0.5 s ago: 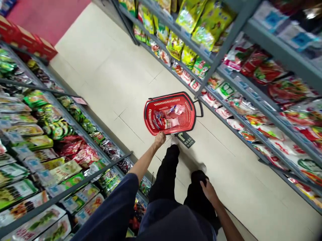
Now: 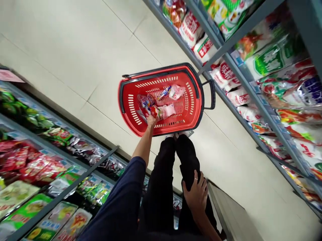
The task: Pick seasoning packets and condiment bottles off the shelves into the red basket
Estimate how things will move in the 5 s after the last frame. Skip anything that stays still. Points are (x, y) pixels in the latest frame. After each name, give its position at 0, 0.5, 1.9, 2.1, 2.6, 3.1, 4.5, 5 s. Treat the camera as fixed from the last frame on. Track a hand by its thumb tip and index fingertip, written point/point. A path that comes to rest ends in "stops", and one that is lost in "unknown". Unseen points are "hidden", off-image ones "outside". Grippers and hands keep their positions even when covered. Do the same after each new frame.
red and green seasoning packet: (154, 112) (160, 153) hidden hidden hidden hidden hidden hidden
left hand: (163, 117)/(161, 116) (157, 161)/(155, 172) unknown
right hand: (185, 183)/(196, 170) (174, 195)/(190, 175) unknown

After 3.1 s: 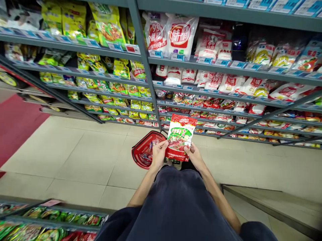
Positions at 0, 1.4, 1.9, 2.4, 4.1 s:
red and green seasoning packet: (180, 137) (215, 146) (219, 150) (205, 140) (186, 111)
right hand: (184, 146)/(184, 140) (221, 155)/(218, 151) (227, 159)/(223, 155) (211, 145)/(209, 143) (188, 114)/(189, 112)

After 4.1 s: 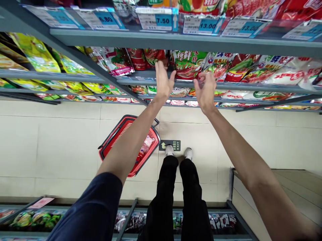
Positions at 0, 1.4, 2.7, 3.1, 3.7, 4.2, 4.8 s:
red and white seasoning packet with multicolored lettering: hidden hidden hidden hidden (120, 159) (154, 159) (186, 152)
left hand: (180, 72)/(177, 65) (184, 78)/(178, 79) unknown
right hand: (195, 76)/(198, 70) (187, 78)/(190, 81) (191, 177)/(192, 172) (192, 178)/(191, 174) (174, 183)/(173, 170) (155, 173)/(158, 163) (197, 157)/(192, 157)

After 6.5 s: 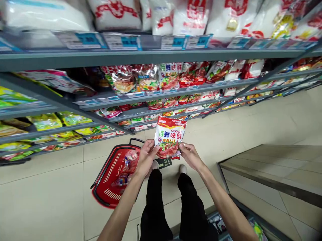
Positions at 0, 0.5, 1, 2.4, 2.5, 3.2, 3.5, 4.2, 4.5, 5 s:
red and white seasoning packet with multicolored lettering: (170, 138) (216, 158) (197, 145) (153, 150) (152, 151) (155, 148) (155, 148) (153, 147) (153, 147) (156, 149)
left hand: (160, 146)/(156, 144) (197, 173)/(191, 172) (175, 201)/(173, 198) (152, 154)/(148, 152) (151, 155)/(147, 153) (154, 153)/(151, 151) (152, 154)/(149, 152) (152, 156)/(151, 152) (150, 154)/(150, 153) (153, 152)/(152, 152)
right hand: (180, 145)/(176, 147) (228, 160)/(221, 164) (207, 147)/(201, 149) (158, 152)/(159, 148) (158, 152)/(159, 149) (161, 145)/(162, 144) (161, 146)/(160, 144) (160, 146)/(159, 144) (159, 148)/(158, 144) (160, 147)/(160, 145)

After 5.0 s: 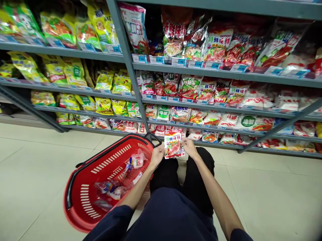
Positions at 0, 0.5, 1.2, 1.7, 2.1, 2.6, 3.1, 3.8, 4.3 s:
red and white seasoning packet with multicolored lettering: (173, 145) (167, 150) (166, 150) (165, 147) (175, 132) (177, 132) (178, 132) (217, 127) (243, 94)
left hand: (167, 149)/(166, 150) (164, 158)/(163, 161) (162, 158)/(162, 160) (161, 152)/(160, 154) (167, 137)/(166, 138) (168, 138)/(167, 138) (172, 138)/(169, 137) (208, 133)/(203, 132) (237, 102)/(233, 97)
right hand: (180, 141)/(180, 143) (173, 147)/(175, 148) (172, 146)/(173, 148) (173, 143)/(174, 145) (184, 134)/(184, 136) (186, 134)/(185, 136) (188, 135)/(187, 135) (215, 144)/(218, 139) (244, 102)/(245, 100)

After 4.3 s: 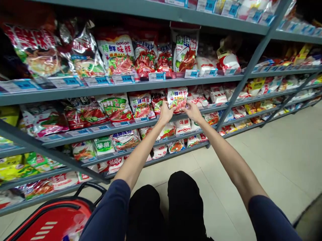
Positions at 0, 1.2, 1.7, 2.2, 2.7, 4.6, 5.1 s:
right hand: (180, 108)/(182, 104) (182, 105)/(184, 103) (181, 107)/(183, 103) (182, 109)/(184, 104) (180, 102)/(183, 101) (159, 198)/(153, 191) unknown

